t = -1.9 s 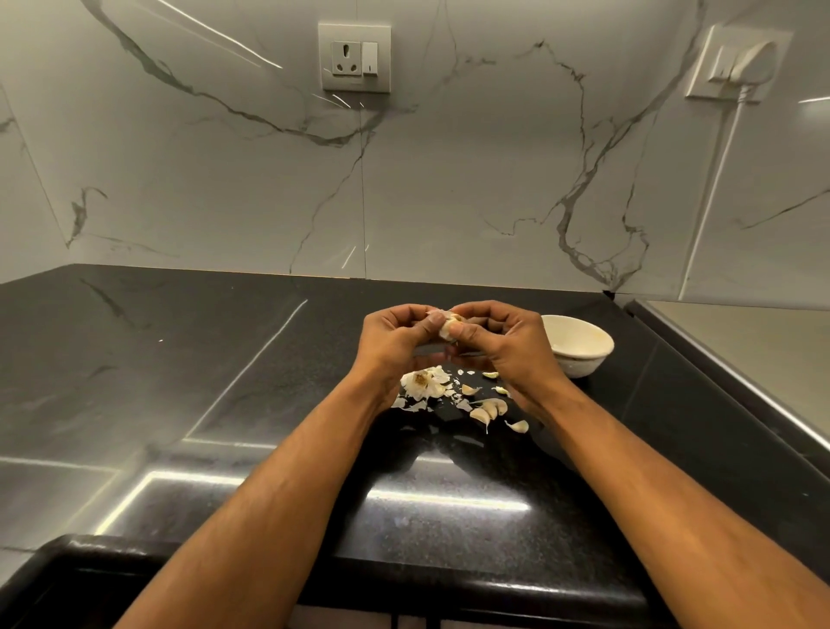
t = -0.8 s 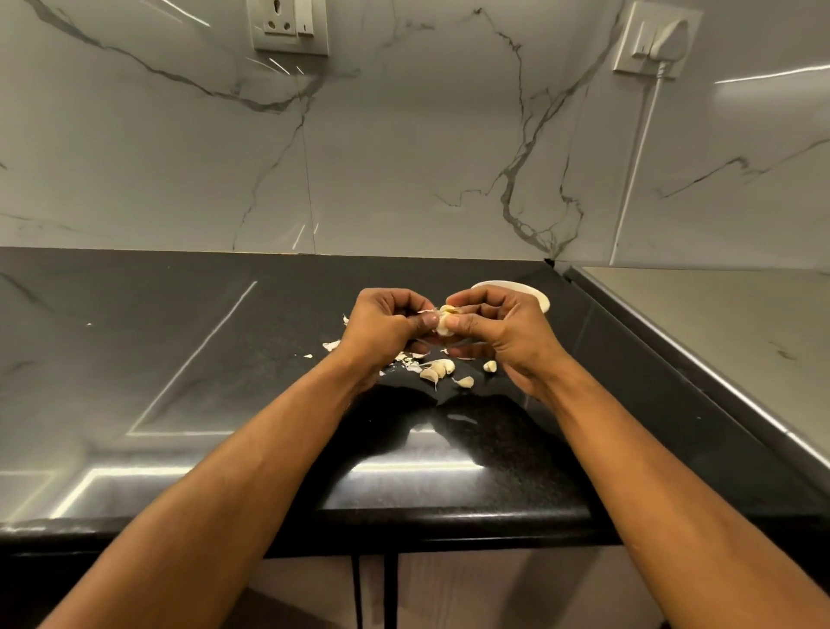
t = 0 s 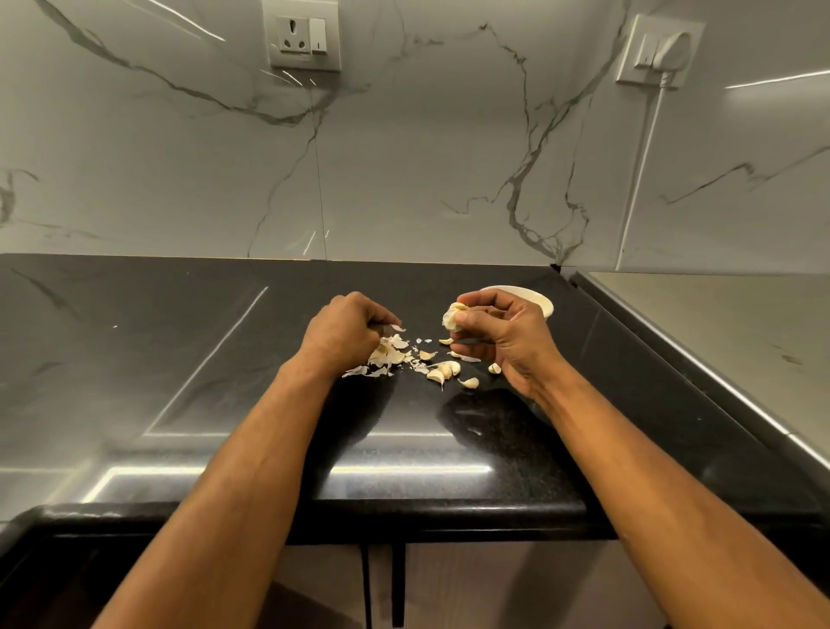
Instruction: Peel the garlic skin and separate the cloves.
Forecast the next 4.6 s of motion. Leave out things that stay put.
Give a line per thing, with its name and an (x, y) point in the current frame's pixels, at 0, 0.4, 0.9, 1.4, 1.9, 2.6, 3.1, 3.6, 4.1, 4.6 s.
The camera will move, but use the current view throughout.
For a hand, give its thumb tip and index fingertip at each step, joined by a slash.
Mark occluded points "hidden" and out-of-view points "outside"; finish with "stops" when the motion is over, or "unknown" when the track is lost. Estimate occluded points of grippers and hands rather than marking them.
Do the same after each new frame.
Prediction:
garlic bulb piece: (454, 316) (454, 319) (452, 319) (454, 320) (467, 322) (486, 322) (465, 326) (474, 320) (469, 325) (457, 326)
left hand: (386, 325)/(399, 320) (387, 332)/(387, 331) (423, 316)/(424, 312) (454, 327)/(449, 324) (445, 314)/(457, 320) (479, 350)/(468, 341) (453, 325)/(459, 330) (425, 320)/(428, 317) (399, 313)/(404, 304) (455, 333)/(451, 335)
right hand: (453, 316)/(456, 304) (453, 319)/(458, 306) (453, 320)/(455, 307) (457, 321)/(455, 308) (467, 321)/(471, 310) (490, 321)/(488, 309) (463, 328)/(467, 314) (476, 320)/(478, 308) (473, 325)/(473, 312) (454, 333)/(458, 317)

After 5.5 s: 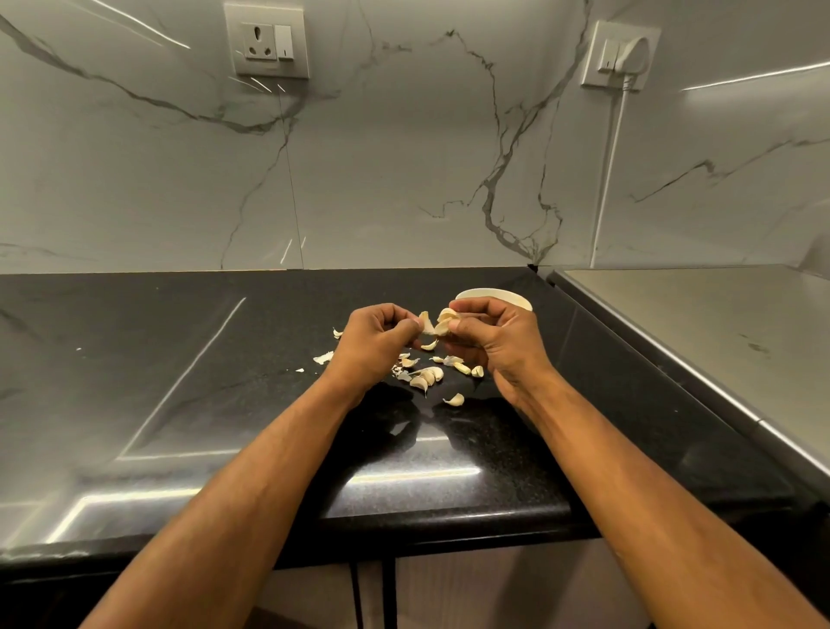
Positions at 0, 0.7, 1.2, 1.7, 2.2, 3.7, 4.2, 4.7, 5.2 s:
garlic bulb piece: (442, 323) (448, 324) (439, 325) (431, 335) (432, 337) (451, 320) (450, 325) (442, 328) (443, 335)
left hand: (418, 320)/(424, 328) (381, 323)/(390, 324) (433, 328)/(430, 346) (426, 331)/(425, 348) (426, 333)/(425, 353) (404, 318)/(402, 330) (378, 321)/(379, 325) (446, 335)/(445, 324) (439, 328)/(443, 330)
right hand: (445, 325)/(449, 310) (446, 324)/(452, 312) (439, 327)/(443, 314) (470, 329)/(461, 331) (473, 340)/(459, 333) (453, 318)/(444, 312) (451, 324)/(446, 317) (443, 329)/(442, 323) (453, 335)/(445, 329)

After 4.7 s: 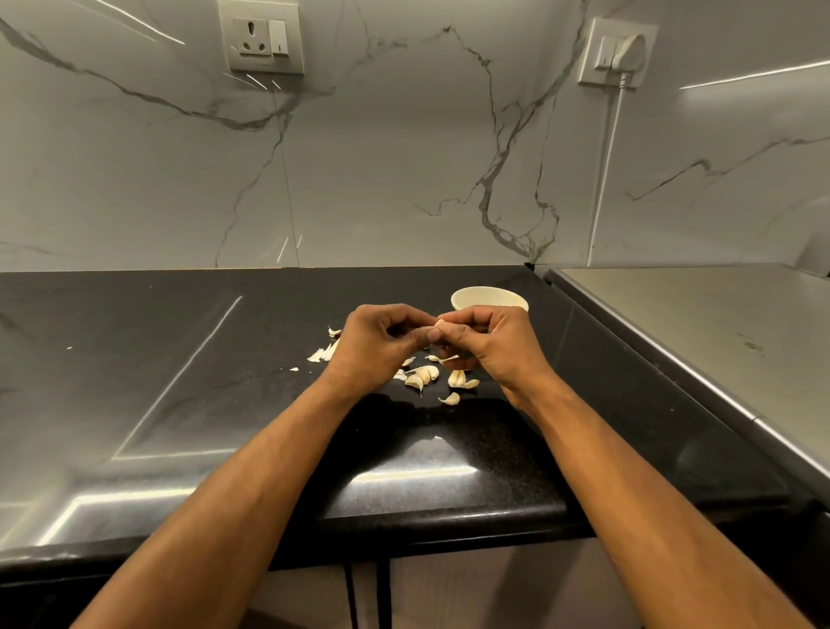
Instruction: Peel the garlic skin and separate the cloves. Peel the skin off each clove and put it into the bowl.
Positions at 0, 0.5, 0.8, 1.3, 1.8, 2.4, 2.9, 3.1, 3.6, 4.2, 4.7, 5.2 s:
garlic bulb piece: (437, 327) (439, 333) (436, 339) (439, 340) (438, 331) (433, 333) (428, 334) (382, 321) hidden hidden hidden hidden
left hand: (441, 334)/(441, 322) (435, 327)/(439, 328) (441, 336)/(437, 338) (439, 331)/(440, 344) (435, 326)/(440, 333) (429, 330)/(430, 333) (427, 334)/(429, 336) (383, 316)/(383, 319) (388, 327)/(387, 320) (419, 355)/(423, 353) (421, 361)/(432, 361) (438, 348)/(440, 345)
right hand: (439, 327)/(437, 322) (449, 334)/(440, 327) (475, 328)/(458, 332) (469, 352)/(457, 351) (445, 332)/(444, 330) (440, 334)/(443, 330) (438, 335)/(437, 331) (442, 337)/(436, 332) (446, 333)/(439, 333) (477, 359)/(458, 352) (462, 365)/(439, 365) (475, 356)/(455, 359)

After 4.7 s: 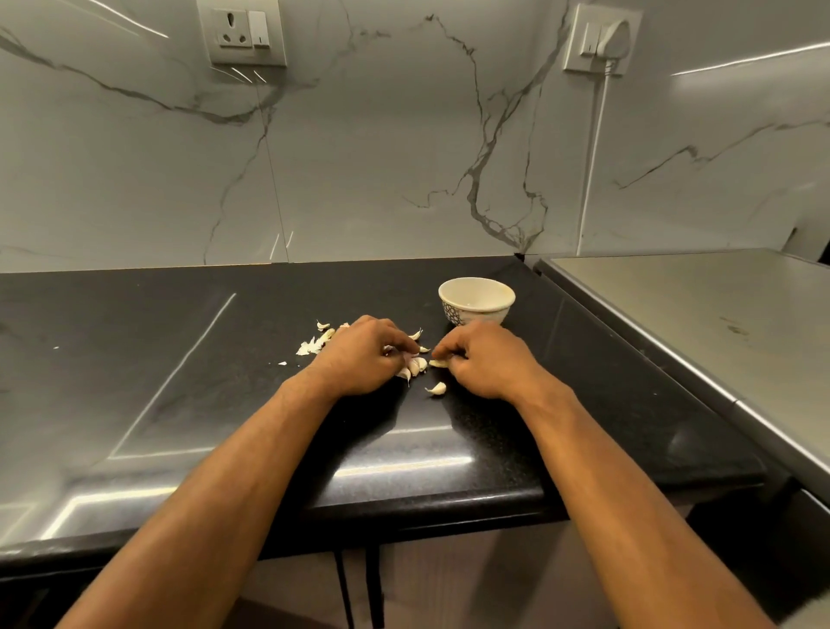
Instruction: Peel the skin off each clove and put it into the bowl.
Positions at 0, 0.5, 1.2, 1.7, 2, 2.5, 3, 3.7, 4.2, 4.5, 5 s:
left hand: (408, 352)/(420, 352) (425, 338)/(428, 336) (418, 323)/(416, 327) (388, 315)/(395, 311) (421, 335)/(427, 331) (411, 344)/(430, 323) (446, 364)/(451, 355) (471, 374)/(474, 365) (477, 363)/(469, 365) (486, 364)/(473, 361) (466, 362)/(471, 360)
right hand: (449, 355)/(427, 356) (462, 345)/(442, 350) (465, 342)/(442, 345) (464, 342)/(442, 347) (469, 342)/(445, 346) (441, 373)/(432, 366) (509, 352)/(499, 340) (479, 379)/(472, 370) (471, 360)/(471, 356) (469, 364)/(468, 354) (467, 364)/(464, 361)

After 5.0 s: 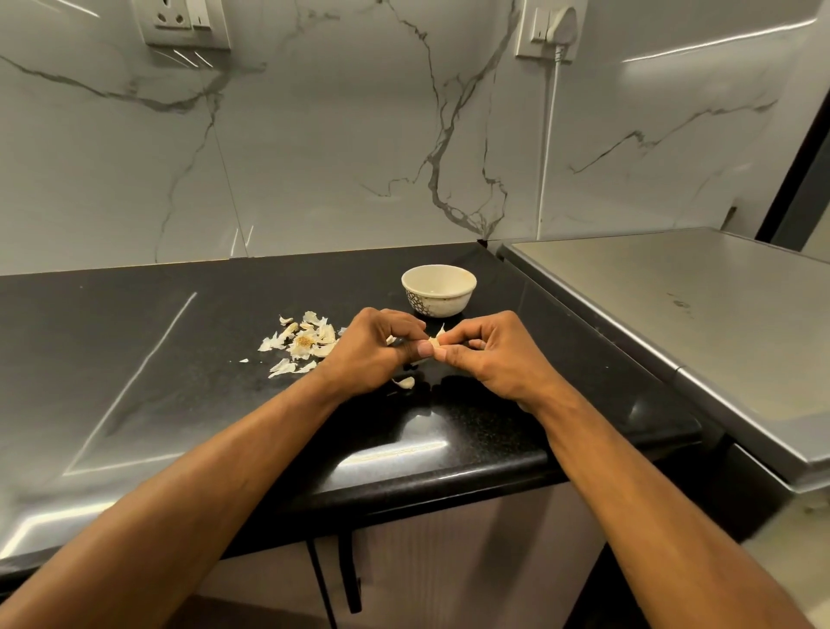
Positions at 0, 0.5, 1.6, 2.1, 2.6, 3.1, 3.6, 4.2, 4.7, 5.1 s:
large curved garlic clove: (369, 366) (369, 366) (369, 366) (369, 366) (369, 366) (369, 366) (369, 366) (369, 366) (396, 364) (416, 363)
small pointed garlic clove: (441, 334) (441, 334) (441, 334) (441, 334) (467, 319) hidden hidden hidden (464, 320) (464, 320)
left hand: (429, 348)/(434, 346) (427, 338)/(429, 342) (423, 341)/(429, 339) (436, 336)/(444, 336) (429, 348)/(433, 347) (358, 309)/(371, 303) (353, 314)/(365, 313) stops
right hand: (429, 350)/(427, 347) (452, 331)/(450, 328) (448, 356)/(452, 348) (470, 331)/(455, 312) (454, 345)/(451, 343) (437, 331)/(421, 317) (419, 348)/(406, 332) (413, 347)/(396, 323) (379, 356)/(370, 333) (410, 347)/(399, 328)

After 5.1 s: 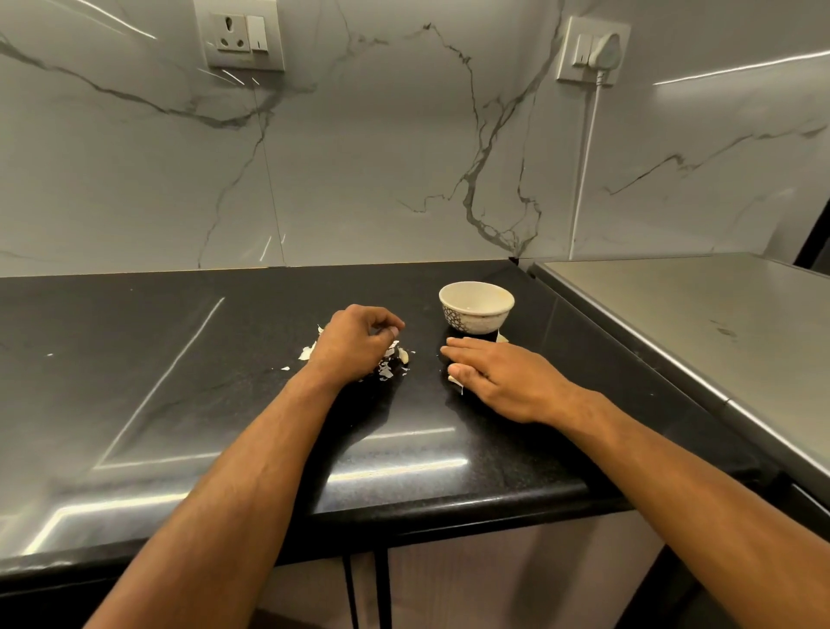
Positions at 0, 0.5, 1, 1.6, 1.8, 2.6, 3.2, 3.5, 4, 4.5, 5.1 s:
small slim garlic clove: (403, 355) (403, 355) (400, 354) (452, 362) (472, 367) (454, 365) (424, 320) (414, 312) (422, 307) (424, 318) (420, 326)
left hand: (392, 326)/(401, 325) (386, 322)/(397, 321) (393, 345)/(398, 345) (443, 355)/(444, 352) (454, 358)/(460, 354) (432, 339)/(434, 340) (421, 323)/(425, 328) (411, 314)/(415, 317) (413, 307)/(414, 315) (389, 332)/(382, 349) (416, 330)/(416, 324)
right hand: (450, 364)/(437, 344) (428, 368)/(405, 355) (426, 359)/(402, 345) (516, 354)/(503, 335) (515, 356)/(500, 336) (452, 360)/(450, 361) (428, 318)/(425, 316) (418, 310)/(418, 309) (428, 311)/(418, 308) (425, 316)/(424, 310) (421, 322)/(429, 316)

